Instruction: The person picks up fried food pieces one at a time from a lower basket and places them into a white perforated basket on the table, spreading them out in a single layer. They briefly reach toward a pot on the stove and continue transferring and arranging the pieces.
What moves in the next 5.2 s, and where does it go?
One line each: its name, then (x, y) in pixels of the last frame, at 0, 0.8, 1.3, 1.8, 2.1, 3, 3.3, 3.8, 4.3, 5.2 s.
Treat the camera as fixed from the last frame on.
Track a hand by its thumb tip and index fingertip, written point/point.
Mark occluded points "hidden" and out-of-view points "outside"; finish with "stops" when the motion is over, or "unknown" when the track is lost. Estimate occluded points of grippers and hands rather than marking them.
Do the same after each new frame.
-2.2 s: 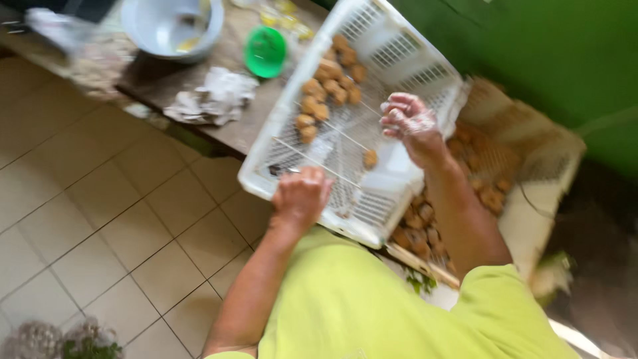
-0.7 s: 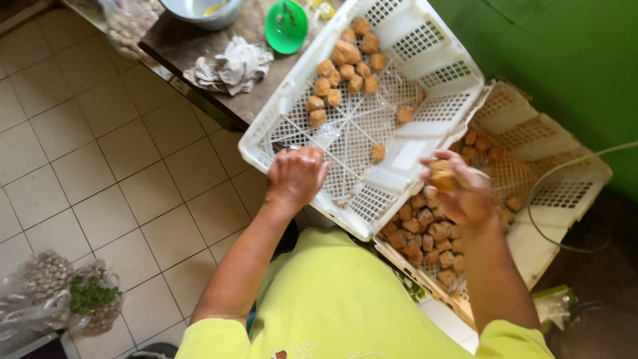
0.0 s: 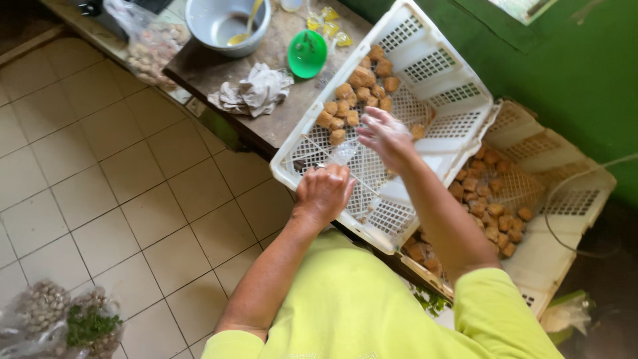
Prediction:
white perforated plastic basket: (384, 130) (382, 140) (378, 143) (378, 138) (376, 136) (379, 136) (379, 136) (379, 134) (378, 131) (379, 128)
fried tofu piece: hidden hidden hidden hidden (454, 165) (369, 128) stops
fried tofu piece: hidden hidden hidden hidden (451, 184) (373, 173) stops
right hand: (366, 115)/(366, 106) (466, 212)/(474, 193) (449, 210)/(439, 196) (441, 203)/(442, 195) (446, 169)/(441, 156) (415, 150)/(416, 135) (493, 186)/(499, 174) (460, 158)/(467, 137) (459, 155)/(456, 146) (494, 159)/(494, 147)

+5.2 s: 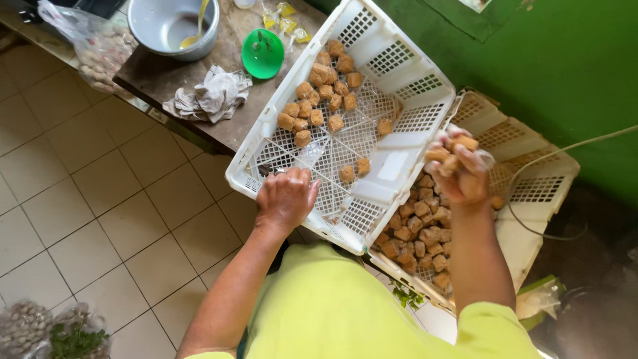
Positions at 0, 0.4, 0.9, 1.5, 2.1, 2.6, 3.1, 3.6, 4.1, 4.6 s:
fried tofu piece: (438, 156) (344, 141) (357, 145) stops
fried tofu piece: (464, 145) (338, 123) (353, 129) (380, 145) stops
fried tofu piece: hidden hidden hidden hidden hidden hidden (434, 135) (332, 89) (355, 100) (372, 115)
left hand: (317, 185)/(303, 182) (321, 185)/(306, 182) (323, 184)/(310, 182) (320, 187)/(306, 181) (315, 188)/(301, 182) (315, 185)/(300, 180) (321, 187)/(309, 182) (278, 139)/(262, 110) (273, 139)/(265, 120) (275, 150)/(264, 121)
right hand: (459, 150)/(458, 138) (339, 121)/(340, 115) (342, 125)/(342, 113) (448, 152)/(452, 144) (439, 173)/(441, 148) (436, 168)/(436, 151) (441, 129)/(434, 120) (331, 82)/(339, 63) (355, 80)/(362, 79) (374, 192)/(382, 182)

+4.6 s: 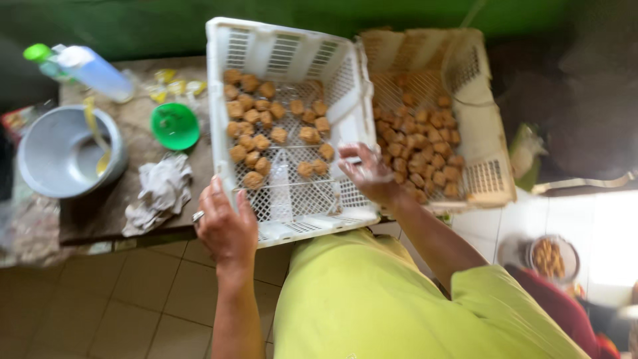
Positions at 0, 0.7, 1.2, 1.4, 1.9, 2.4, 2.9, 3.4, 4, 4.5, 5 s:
fried tofu piece: hidden hidden hidden hidden (408, 122) (312, 147) stops
left hand: (242, 191)/(214, 176) (228, 196)/(211, 191) (244, 202)/(226, 197) (248, 199)/(230, 197) (255, 194)/(239, 192) (255, 199)/(243, 198) (248, 205)/(239, 204) (246, 206)/(237, 207) (250, 201)/(239, 200) (257, 194)/(243, 194) (258, 194)/(246, 194)
right hand: (343, 164)/(343, 151) (423, 165)/(427, 144) (404, 159)/(405, 139) (405, 163)/(404, 141) (413, 123)/(405, 116) (378, 100)/(375, 86) (399, 132)/(393, 131) (373, 171)/(361, 148) (371, 180)/(360, 156) (371, 172)/(365, 156) (373, 102)/(360, 103)

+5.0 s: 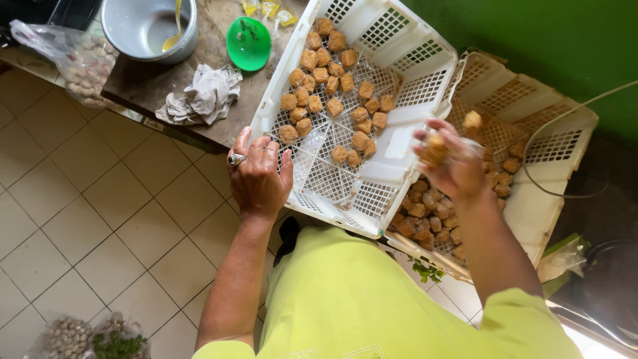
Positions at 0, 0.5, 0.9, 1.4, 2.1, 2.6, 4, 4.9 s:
fried tofu piece: (433, 152) (343, 140) stops
fried tofu piece: (437, 141) (349, 119) stops
right hand: (444, 132)/(432, 125) (363, 104)/(362, 94) (445, 132)/(455, 115) (410, 146)/(414, 126) (413, 154)/(411, 146) (445, 120)/(429, 133) (384, 143)/(380, 128) (469, 147)/(478, 128)

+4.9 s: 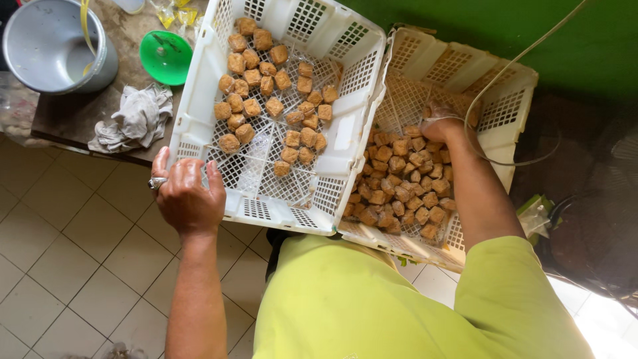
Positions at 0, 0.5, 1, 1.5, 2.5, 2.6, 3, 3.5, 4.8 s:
white perforated plastic basket: (279, 110) (276, 112) (268, 113) (263, 112) (278, 115) (279, 115) (280, 114) (275, 110) (270, 106)
fried tofu piece: hidden hidden (302, 115) (283, 116) (275, 137) stops
fried tofu piece: hidden hidden hidden hidden hidden hidden hidden (391, 103) (289, 38)
right hand: (425, 122)/(432, 100) (425, 101)/(429, 96) (309, 124)/(302, 101) (284, 110)/(287, 95) (401, 158)/(407, 123) (402, 154)/(405, 121) (404, 135)/(402, 119) (408, 95)/(399, 76) (303, 37)/(310, 11)

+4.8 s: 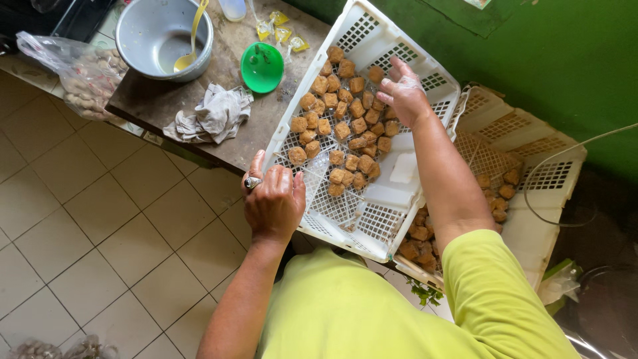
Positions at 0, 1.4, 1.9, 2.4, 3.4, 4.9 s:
fried tofu piece: hidden hidden hidden (476, 178) (342, 130) (344, 163)
left hand: (299, 176)/(290, 175) (287, 181)/(278, 183) (284, 179)/(275, 182) (298, 169)/(285, 169) (303, 169)/(290, 172) (253, 180)/(241, 173)
right hand: (383, 78)/(391, 56) (484, 171)/(501, 172) (462, 180)/(482, 173) (465, 174)/(480, 161) (335, 134)/(336, 127) (467, 191)/(474, 178)

